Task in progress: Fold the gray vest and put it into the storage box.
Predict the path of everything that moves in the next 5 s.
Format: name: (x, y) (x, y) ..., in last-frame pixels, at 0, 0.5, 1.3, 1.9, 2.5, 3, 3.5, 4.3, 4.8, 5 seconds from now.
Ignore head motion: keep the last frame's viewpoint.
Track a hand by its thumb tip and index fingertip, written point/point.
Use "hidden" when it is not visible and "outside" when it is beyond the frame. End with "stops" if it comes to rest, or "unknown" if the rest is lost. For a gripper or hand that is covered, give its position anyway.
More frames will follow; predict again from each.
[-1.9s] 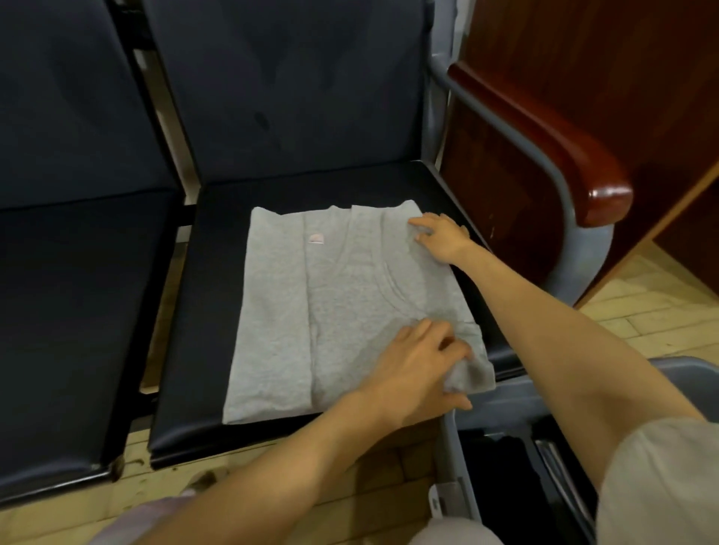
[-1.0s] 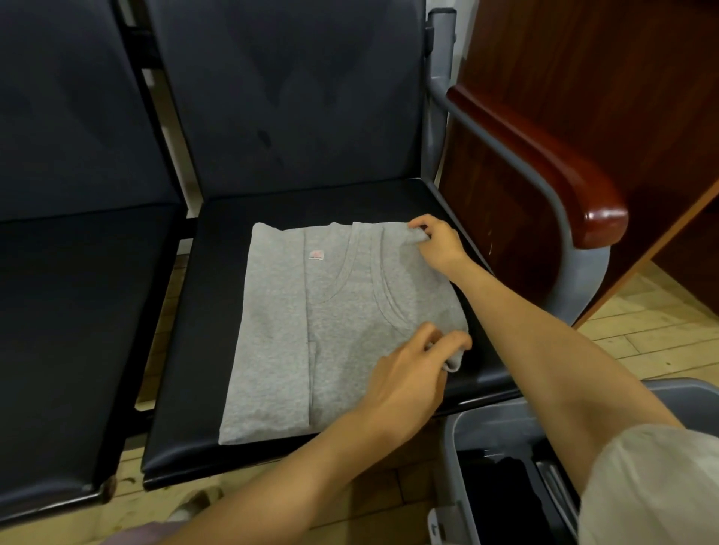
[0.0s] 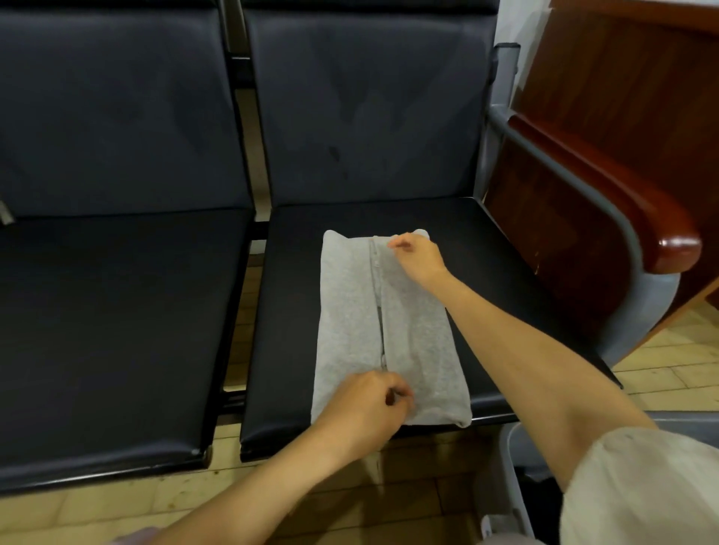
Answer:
gray vest: (384, 326) (382, 322) (385, 328) (374, 309) (369, 313) (367, 313) (380, 328) (624, 473) (559, 541) outside
left hand: (414, 390)/(420, 391) (408, 409)/(413, 398) (330, 409)/(332, 415) (316, 275)/(290, 276) (307, 305)/(303, 284) (351, 300)/(338, 275) (328, 324)/(303, 299) (662, 474)/(646, 457) (577, 505)/(603, 508) (548, 501)/(571, 495)
right hand: (401, 244)/(390, 246) (438, 411)/(431, 391) (468, 404)/(458, 393) (423, 273)/(435, 265) (424, 282)/(410, 277) (388, 290)/(386, 274) (425, 314)/(429, 296) outside outside outside

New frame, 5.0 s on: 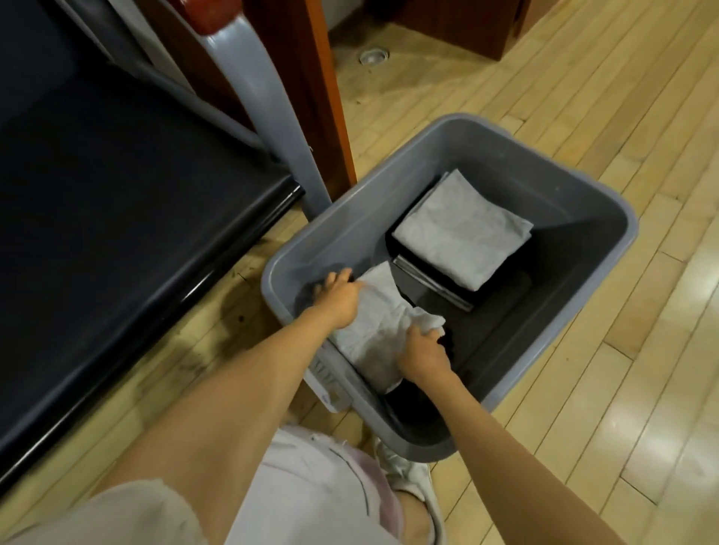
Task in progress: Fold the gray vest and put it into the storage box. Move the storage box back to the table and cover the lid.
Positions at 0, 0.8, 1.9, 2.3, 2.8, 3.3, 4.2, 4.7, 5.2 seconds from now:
gray vest: (380, 328) (453, 289) stops
gray plastic storage box: (452, 281) (452, 281) (452, 281) (452, 281) (535, 228) (529, 211) hidden hidden outside
left hand: (339, 299)/(359, 278) (357, 311)/(356, 296) (415, 258)/(419, 238) (392, 218)/(393, 174) (419, 187)/(418, 150) (435, 161)/(428, 123) unknown
right hand: (403, 351)/(414, 328) (441, 313)/(451, 289) (520, 285)/(518, 261) (598, 255)/(590, 219) (638, 266)/(661, 223) (656, 247)/(698, 194) unknown

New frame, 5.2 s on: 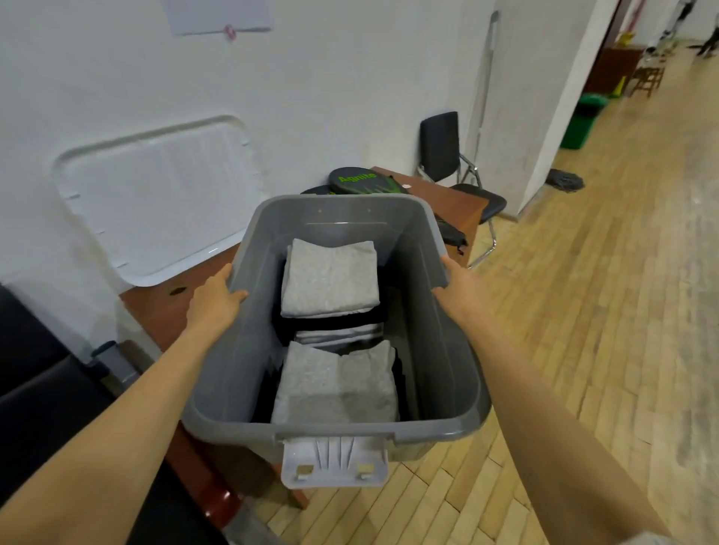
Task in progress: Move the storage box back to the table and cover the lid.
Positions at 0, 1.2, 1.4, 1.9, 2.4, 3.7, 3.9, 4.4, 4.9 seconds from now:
gray plastic storage box: (337, 328) (276, 236) (285, 239) (280, 239) (263, 301) stops
white plastic box lid: (161, 199) (161, 199) (161, 199) (161, 199) (161, 199) (187, 191) (185, 183) (213, 158) (244, 193)
left hand: (244, 290)/(226, 261) (332, 243)/(314, 244) (290, 246)/(267, 242) (251, 249)/(231, 239) (224, 200)/(211, 195) (143, 133)/(134, 153) (141, 125)/(131, 141) (185, 127)/(168, 133) (239, 216)/(215, 210)
right hand: (438, 288)/(440, 253) (333, 210)/(332, 219) (321, 224)/(329, 230) (318, 220)/(313, 220) (268, 181)/(262, 174) (183, 126)/(194, 132) (185, 118)/(196, 122) (237, 115)/(244, 117) (287, 196)/(288, 183)

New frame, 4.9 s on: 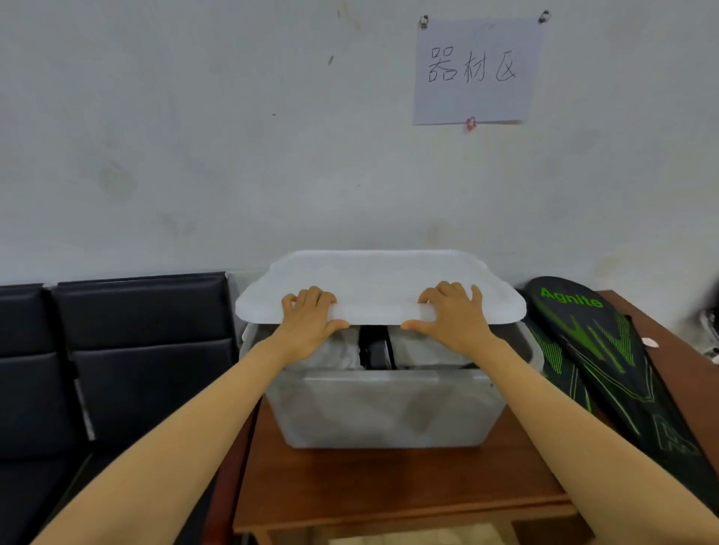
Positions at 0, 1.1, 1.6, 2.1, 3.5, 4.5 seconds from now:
white plastic box lid: (380, 288) (378, 318) (375, 309) (381, 303) stops
left hand: (345, 318)/(333, 299) (373, 340)/(361, 337) (421, 326)/(413, 310) (445, 316)/(420, 296) (351, 307)/(352, 299) (267, 295)/(265, 308)
right hand: (403, 320)/(420, 301) (454, 338)/(463, 327) (488, 309)/(500, 298) (486, 289)/(507, 301) (390, 298)/(389, 280) (310, 304)/(318, 286)

